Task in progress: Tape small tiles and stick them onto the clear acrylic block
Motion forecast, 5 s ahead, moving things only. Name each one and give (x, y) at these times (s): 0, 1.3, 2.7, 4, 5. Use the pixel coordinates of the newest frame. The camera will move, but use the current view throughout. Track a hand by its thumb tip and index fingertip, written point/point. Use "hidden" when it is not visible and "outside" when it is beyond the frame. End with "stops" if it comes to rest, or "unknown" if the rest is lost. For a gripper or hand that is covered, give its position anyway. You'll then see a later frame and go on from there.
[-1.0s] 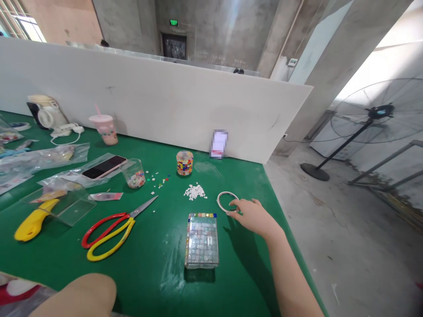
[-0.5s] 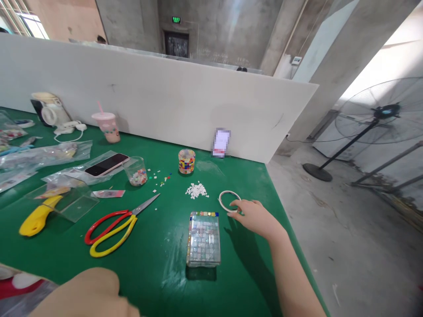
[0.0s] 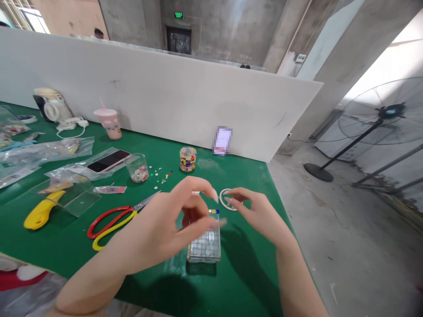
right hand: (229, 200)/(224, 197) (242, 214)/(237, 221) (240, 237)/(226, 234) (237, 237)/(223, 235) (234, 240)/(223, 236)

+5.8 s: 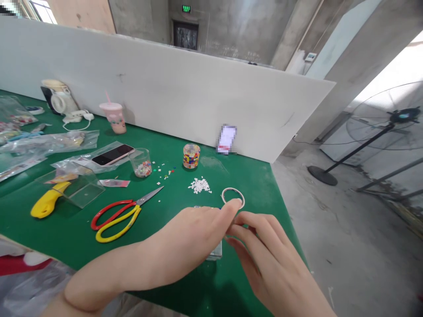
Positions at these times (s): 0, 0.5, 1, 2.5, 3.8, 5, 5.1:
small tile with tape: hidden hidden hidden hidden (226, 212) (241, 218) (239, 219)
left hand: (215, 228)/(240, 208) (213, 227)/(237, 209) (208, 226)/(241, 187) (214, 205)/(227, 181) (230, 194)/(221, 179) (224, 225)/(230, 240) (222, 225)/(228, 242)
right hand: (234, 239)/(225, 237) (239, 241)/(229, 237) (240, 239)/(223, 235) (240, 202)/(241, 190) (228, 214)/(215, 195) (244, 212)/(227, 205) (239, 217)/(227, 204)

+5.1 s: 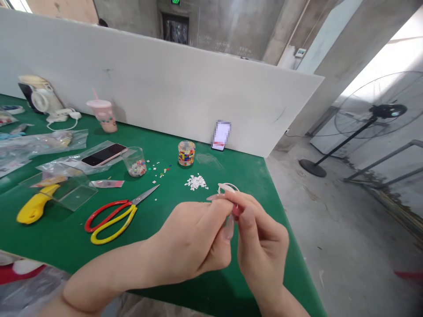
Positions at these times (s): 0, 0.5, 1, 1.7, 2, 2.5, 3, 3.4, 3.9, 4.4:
small tile with tape: (236, 210) (230, 208) (234, 214) (232, 214) (233, 215) (234, 216) (233, 216) (230, 210) (226, 207) (225, 197)
left hand: (220, 217)/(226, 233) (216, 216)/(220, 237) (221, 220)/(215, 247) (227, 223)/(218, 248) (225, 222)/(220, 247) (226, 223)/(224, 252) (224, 221)/(223, 254) (218, 217)/(211, 236) (214, 213)/(208, 236) (213, 212)/(208, 229)
right hand: (236, 208)/(224, 196) (229, 231)/(220, 195) (229, 235)/(217, 204) (230, 231)/(217, 201) (231, 234)/(219, 205) (232, 236)/(219, 206) (233, 232)/(219, 207) (240, 220)/(219, 194) (228, 222)/(211, 194) (228, 193)/(210, 194)

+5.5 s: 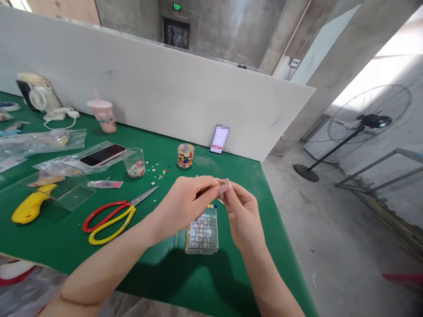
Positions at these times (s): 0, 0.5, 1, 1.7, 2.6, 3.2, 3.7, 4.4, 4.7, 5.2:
clear acrylic block with mosaic tiles: (202, 230) (202, 230) (202, 230) (202, 230) (202, 230) (202, 230) (200, 229) (203, 230) (209, 236) (210, 240)
left hand: (224, 186)/(218, 206) (218, 190)/(225, 194) (213, 193)/(217, 204) (193, 165)/(190, 166) unknown
right hand: (224, 183)/(215, 181) (226, 182)/(218, 182) (226, 180)/(218, 182) (199, 206)/(193, 204) (200, 215)/(191, 204) (191, 201)/(192, 198) (191, 200)/(192, 201) (211, 195)/(207, 193) (226, 197)/(214, 198) (231, 204)/(217, 203)

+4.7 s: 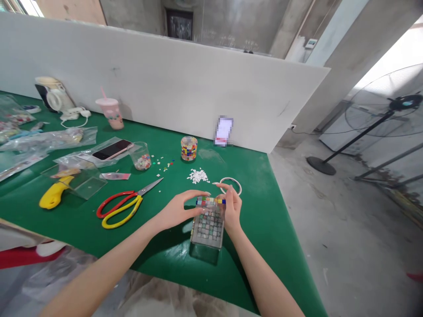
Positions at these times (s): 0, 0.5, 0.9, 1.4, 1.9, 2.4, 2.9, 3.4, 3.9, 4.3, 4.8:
left hand: (205, 208)/(208, 195) (210, 207)/(211, 202) (213, 204)/(211, 201) (214, 214)/(212, 202) (210, 211)/(212, 202) (211, 213)/(213, 205) (209, 202)/(213, 195) (149, 201)/(158, 204) (221, 198)/(218, 208) (221, 193)/(220, 196) (158, 191)/(153, 188)

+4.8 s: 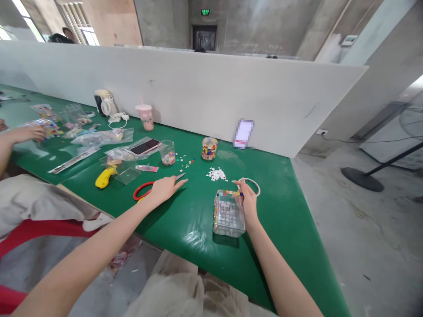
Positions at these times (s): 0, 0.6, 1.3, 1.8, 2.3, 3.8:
thin white tape roll: (249, 188) (249, 188) (249, 188) (249, 188) (249, 188) (233, 153)
left hand: (182, 183)/(177, 180) (187, 182)/(184, 178) (183, 167)/(181, 163) (184, 173)/(183, 169) (207, 169)/(205, 172) (219, 168)/(241, 139)
right hand: (240, 180)/(233, 183) (239, 181)/(233, 184) (240, 180)/(234, 184) (242, 188)/(245, 185) (241, 192)/(246, 188) (231, 171)/(224, 174)

